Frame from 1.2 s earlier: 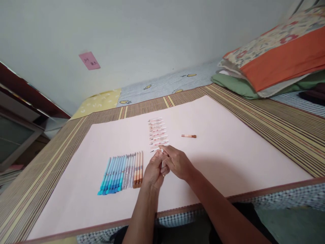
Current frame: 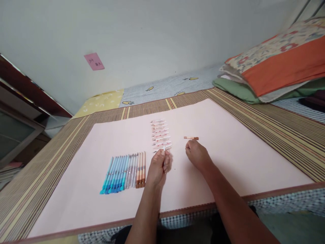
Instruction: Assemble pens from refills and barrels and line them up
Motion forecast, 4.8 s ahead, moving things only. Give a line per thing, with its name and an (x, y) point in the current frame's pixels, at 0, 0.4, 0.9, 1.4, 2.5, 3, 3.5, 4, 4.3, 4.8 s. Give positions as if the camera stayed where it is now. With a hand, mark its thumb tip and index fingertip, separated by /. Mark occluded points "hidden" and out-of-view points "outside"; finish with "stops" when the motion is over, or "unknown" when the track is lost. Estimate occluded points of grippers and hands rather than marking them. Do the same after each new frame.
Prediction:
cream pen barrel with white refill: (164, 152) (167, 152) (163, 152) (160, 151) (156, 150) (159, 152) (163, 151) (167, 158) (165, 157) (171, 163)
peach pen barrel with brown topper: (191, 138) (191, 138) (191, 138) (191, 137) (175, 149) (174, 152) (177, 146) (180, 145) stops
left hand: (166, 150)/(168, 155) (168, 149)/(171, 155) (169, 150)/(168, 153) (167, 150)/(164, 153) (165, 150)/(161, 153) (167, 154)/(163, 157) (163, 148)/(168, 154) (167, 149)/(173, 153) (167, 150)/(169, 154) (175, 153)/(176, 160)
right hand: (189, 147)/(187, 150) (175, 148)/(173, 147) (169, 149)/(169, 150) (191, 141)/(188, 137) (174, 149)/(172, 148) (174, 151)/(172, 153) (177, 147)/(178, 147) (179, 145)/(181, 145) (180, 141)/(178, 142) (179, 141)/(176, 142)

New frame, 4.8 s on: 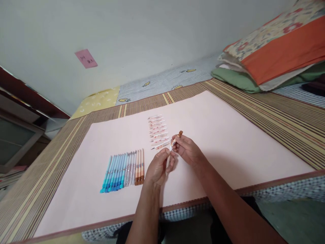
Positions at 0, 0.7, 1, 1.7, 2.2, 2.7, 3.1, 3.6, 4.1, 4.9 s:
cream pen barrel with white refill: (169, 159) (168, 165) (167, 166) (165, 164) (168, 155) (169, 159) (168, 154) (169, 150) (168, 148) (161, 146)
peach pen barrel with brown topper: (177, 138) (174, 143) (173, 144) (168, 143) (171, 141) (176, 138) (177, 137) (181, 135) (181, 135) (177, 138)
left hand: (172, 149)/(174, 156) (173, 150)/(174, 155) (171, 149)/(175, 150) (169, 150)/(171, 152) (171, 150)/(164, 144) (171, 150)/(175, 159) (173, 151)/(167, 156) (172, 150)/(174, 154) (172, 147)/(173, 148) (163, 145)/(165, 148)
right hand: (176, 137)/(174, 138) (171, 142)/(170, 146) (171, 145)/(168, 149) (167, 151)/(161, 151) (164, 147)/(171, 153) (172, 143)/(170, 146) (171, 141)/(172, 146) (174, 138)/(173, 142) (175, 137)/(172, 140) (184, 129)/(173, 135)

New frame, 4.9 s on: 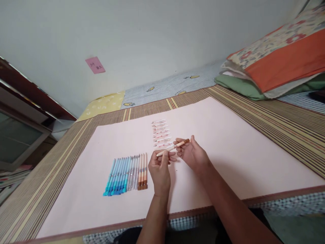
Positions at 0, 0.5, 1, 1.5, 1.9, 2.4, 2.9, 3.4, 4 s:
cream pen barrel with white refill: (165, 151) (165, 152) (165, 152) (165, 152) (165, 151) (156, 163) (151, 161) (148, 162) (148, 161)
peach pen barrel with brown topper: (181, 144) (183, 145) (184, 144) (184, 145) (185, 147) (161, 180) (152, 178) (148, 180) (148, 180)
left hand: (167, 150)/(168, 153) (169, 150)/(171, 152) (167, 149)/(169, 153) (168, 149)/(170, 153) (168, 149)/(169, 152) (153, 151)/(150, 161) (114, 154)/(117, 155) (112, 155)/(114, 155) (106, 157)/(107, 157)
right hand: (188, 134)/(177, 141) (191, 136)/(177, 141) (195, 134)/(177, 140) (193, 135)/(178, 141) (194, 135)/(178, 141) (158, 175)/(163, 170) (152, 176)/(155, 175) (148, 190)/(147, 180) (148, 190)/(148, 189)

